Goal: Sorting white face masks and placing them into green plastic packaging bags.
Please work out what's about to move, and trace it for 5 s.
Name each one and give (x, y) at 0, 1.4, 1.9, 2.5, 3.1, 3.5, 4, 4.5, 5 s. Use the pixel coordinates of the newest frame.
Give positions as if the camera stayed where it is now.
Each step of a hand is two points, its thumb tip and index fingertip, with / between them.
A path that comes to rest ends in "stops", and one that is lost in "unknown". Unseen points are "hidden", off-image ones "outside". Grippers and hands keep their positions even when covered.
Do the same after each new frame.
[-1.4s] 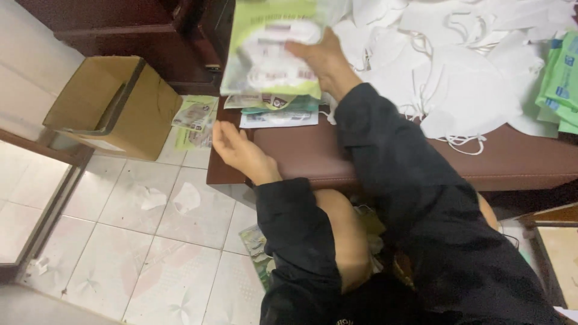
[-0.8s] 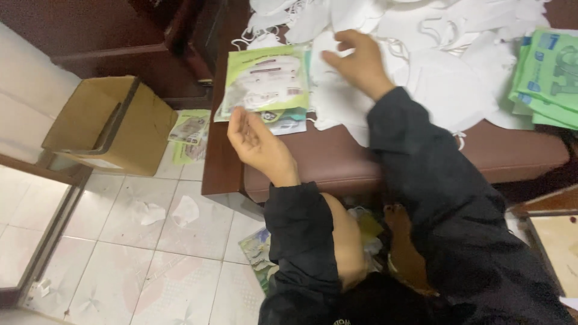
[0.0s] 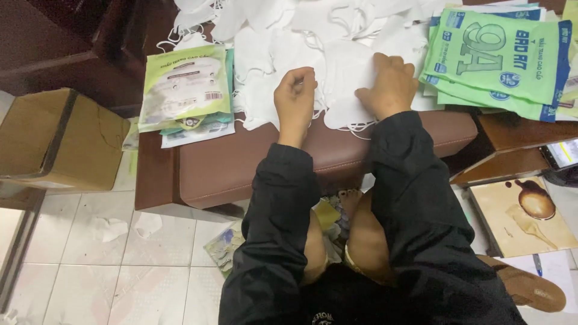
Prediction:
stack of white face masks: hidden (296, 102) (291, 101) (298, 99) (282, 99) (297, 100) (283, 95) (267, 84) (260, 83)
white face mask: hidden hidden hidden (354, 75) (320, 83) hidden hidden hidden hidden
white face mask: hidden hidden hidden hidden hidden (356, 77) (342, 65) hidden hidden
white face mask: hidden hidden hidden hidden hidden hidden hidden (326, 78) (332, 62)
left hand: (312, 74)/(313, 69) (272, 93)/(259, 70) (267, 98)/(279, 84) (277, 92)/(252, 60) (265, 76)/(275, 79) (272, 92)/(253, 68) (259, 83)/(260, 77) (245, 90)/(241, 84) (243, 95)/(249, 82)
right hand: (364, 92)/(377, 61) (357, 92)/(370, 68) (362, 65)/(360, 58) (356, 69)/(381, 34) (344, 60)/(342, 55) (351, 74)/(365, 48) (370, 48)/(373, 48) (321, 78)/(325, 71) (355, 59)/(353, 60)

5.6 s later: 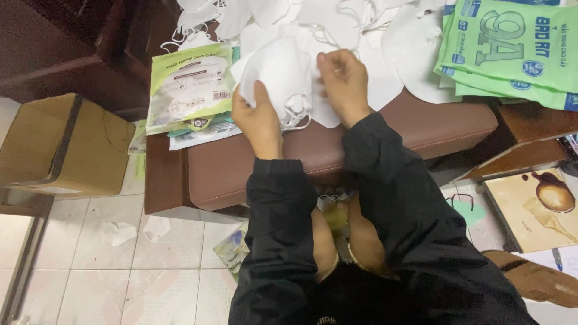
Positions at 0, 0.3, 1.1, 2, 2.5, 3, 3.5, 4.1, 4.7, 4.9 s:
stack of white face masks: (274, 77) (270, 80) (277, 85) (264, 80) (280, 75) (304, 93) (272, 76) (269, 79) stops
white face mask: (323, 101) (321, 98) (289, 78) hidden hidden hidden hidden hidden hidden hidden
white face mask: (379, 77) (379, 77) (379, 77) (334, 72) (325, 54) (314, 90) hidden hidden hidden hidden
white face mask: hidden hidden hidden hidden hidden hidden (328, 65) (331, 34) (320, 42) (336, 30)
left hand: (256, 84)/(252, 74) (252, 89)/(249, 74) (266, 82)/(264, 80) (252, 90)/(252, 77) (266, 84)/(263, 67) (285, 73)/(296, 77) (251, 88)/(248, 77) (254, 86)/(246, 75) (256, 89)/(253, 78) (251, 78)/(250, 76)
right hand: (319, 58)/(320, 66) (318, 88)/(325, 71) (315, 65)/(317, 67) (358, 48)/(366, 32) (346, 55)/(347, 36) (330, 60)/(325, 58) (341, 64)/(348, 47) (348, 51)/(363, 67) (340, 55)/(342, 55) (360, 35)/(367, 36)

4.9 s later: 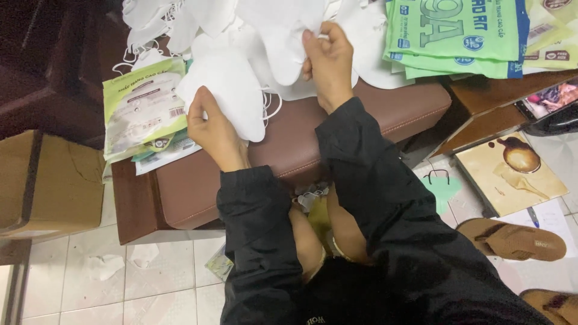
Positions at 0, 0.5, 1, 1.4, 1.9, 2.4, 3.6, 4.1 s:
stack of white face masks: (224, 92) (228, 87) (226, 86) (230, 87) (245, 92) (230, 87) (253, 101) (249, 102)
white face mask: (282, 32) (232, 80) hidden hidden hidden hidden hidden hidden
white face mask: hidden (293, 67) (276, 61) (297, 49) (252, 74) hidden hidden hidden
white face mask: hidden hidden hidden hidden hidden (283, 61) (264, 88) hidden
left hand: (203, 91)/(204, 88) (206, 98)/(202, 91) (202, 99)/(197, 90) (203, 102)/(174, 87) (227, 82)/(237, 96) (204, 95)/(217, 107) (224, 87)/(223, 76) (229, 99)/(223, 76)
right hand: (306, 33)/(314, 33) (289, 67)/(299, 57) (298, 52)/(287, 46) (317, 28)/(316, 27) (280, 50)/(280, 53) (283, 78)/(278, 64) (275, 58)/(268, 60) (288, 83)/(291, 67)

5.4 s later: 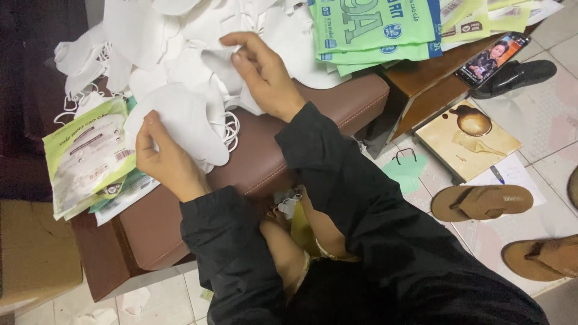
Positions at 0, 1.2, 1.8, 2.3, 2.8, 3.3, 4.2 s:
stack of white face masks: (181, 124) (181, 124) (208, 119) (219, 131) (205, 119) (139, 114) (142, 114)
white face mask: (230, 77) (247, 109) (237, 83) (222, 93) (216, 86) hidden hidden
left hand: (151, 116)/(156, 111) (166, 121)/(164, 111) (230, 121)/(200, 92) (203, 113)/(205, 117) (194, 107)/(163, 94) (134, 140)/(115, 129) (137, 140)/(122, 129)
right hand: (235, 56)/(223, 43) (256, 90)/(253, 80) (252, 64)/(250, 50) (224, 90)/(226, 37) (243, 54)/(246, 59) (200, 103)/(213, 82) (212, 112)/(220, 102)

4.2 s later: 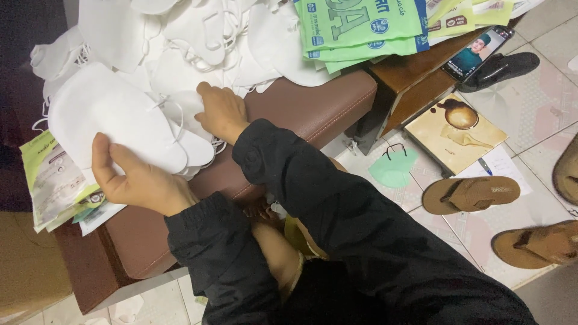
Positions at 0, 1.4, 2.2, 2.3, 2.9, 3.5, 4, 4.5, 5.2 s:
stack of white face masks: (122, 120) (134, 125) (145, 126) (159, 123) (133, 125) (136, 128) (112, 129) (100, 130) (155, 128)
white face mask: (185, 90) (180, 85) (187, 74) (170, 99) hidden hidden hidden hidden hidden
white face mask: hidden hidden hidden hidden (198, 98) (191, 72) hidden hidden hidden
white face mask: hidden hidden hidden hidden hidden hidden (185, 97) (182, 108) (170, 70)
left hand: (117, 148)/(101, 137) (126, 149)/(120, 134) (111, 129)/(134, 137) (122, 122)/(134, 115) (123, 146)/(112, 134) (103, 135)/(127, 138) (102, 156)/(52, 163) (99, 157)/(84, 149) (124, 124)/(133, 117)
right hand: (198, 115)/(206, 104) (204, 124)/(193, 92) (214, 54)/(209, 61) (197, 76)/(197, 73) (209, 105)/(219, 65) (216, 62)/(210, 55) (183, 122)/(202, 93) (203, 115)/(198, 105) (204, 71)/(208, 73)

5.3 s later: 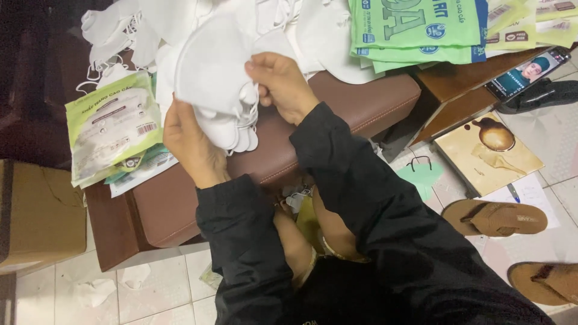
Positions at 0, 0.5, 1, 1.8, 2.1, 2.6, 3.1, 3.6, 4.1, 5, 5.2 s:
stack of white face masks: (208, 110) (205, 112) (200, 107) (218, 102) (211, 102) (197, 100) (168, 99) (192, 101) (222, 105) stops
white face mask: (215, 68) (203, 90) (218, 57) hidden hidden hidden hidden hidden hidden hidden hidden
white face mask: hidden hidden hidden (270, 68) (249, 40) hidden hidden hidden hidden hidden hidden
white face mask: hidden hidden hidden hidden hidden hidden (225, 87) (269, 43) (216, 87) hidden hidden
white face mask: hidden hidden hidden hidden hidden hidden hidden (263, 91) (259, 76) (253, 47) (236, 63)
left hand: (183, 95)/(187, 86) (181, 103)/(185, 101) (181, 113)/(125, 103) (193, 103)/(187, 91) (184, 106)/(181, 96) (171, 101)/(157, 101) (139, 120)/(129, 113) (164, 109)/(157, 100) (202, 98)/(196, 89) (199, 99)/(195, 101) (194, 98)/(190, 90)
right hand: (245, 67)/(247, 66) (243, 76)/(240, 72) (249, 62)/(257, 63) (280, 64)/(298, 32) (281, 32)/(281, 36) (239, 68)/(243, 68) (220, 116)/(227, 81) (285, 36)/(286, 28) (241, 70)/(248, 84) (280, 37)/(277, 31) (262, 48)/(261, 42)

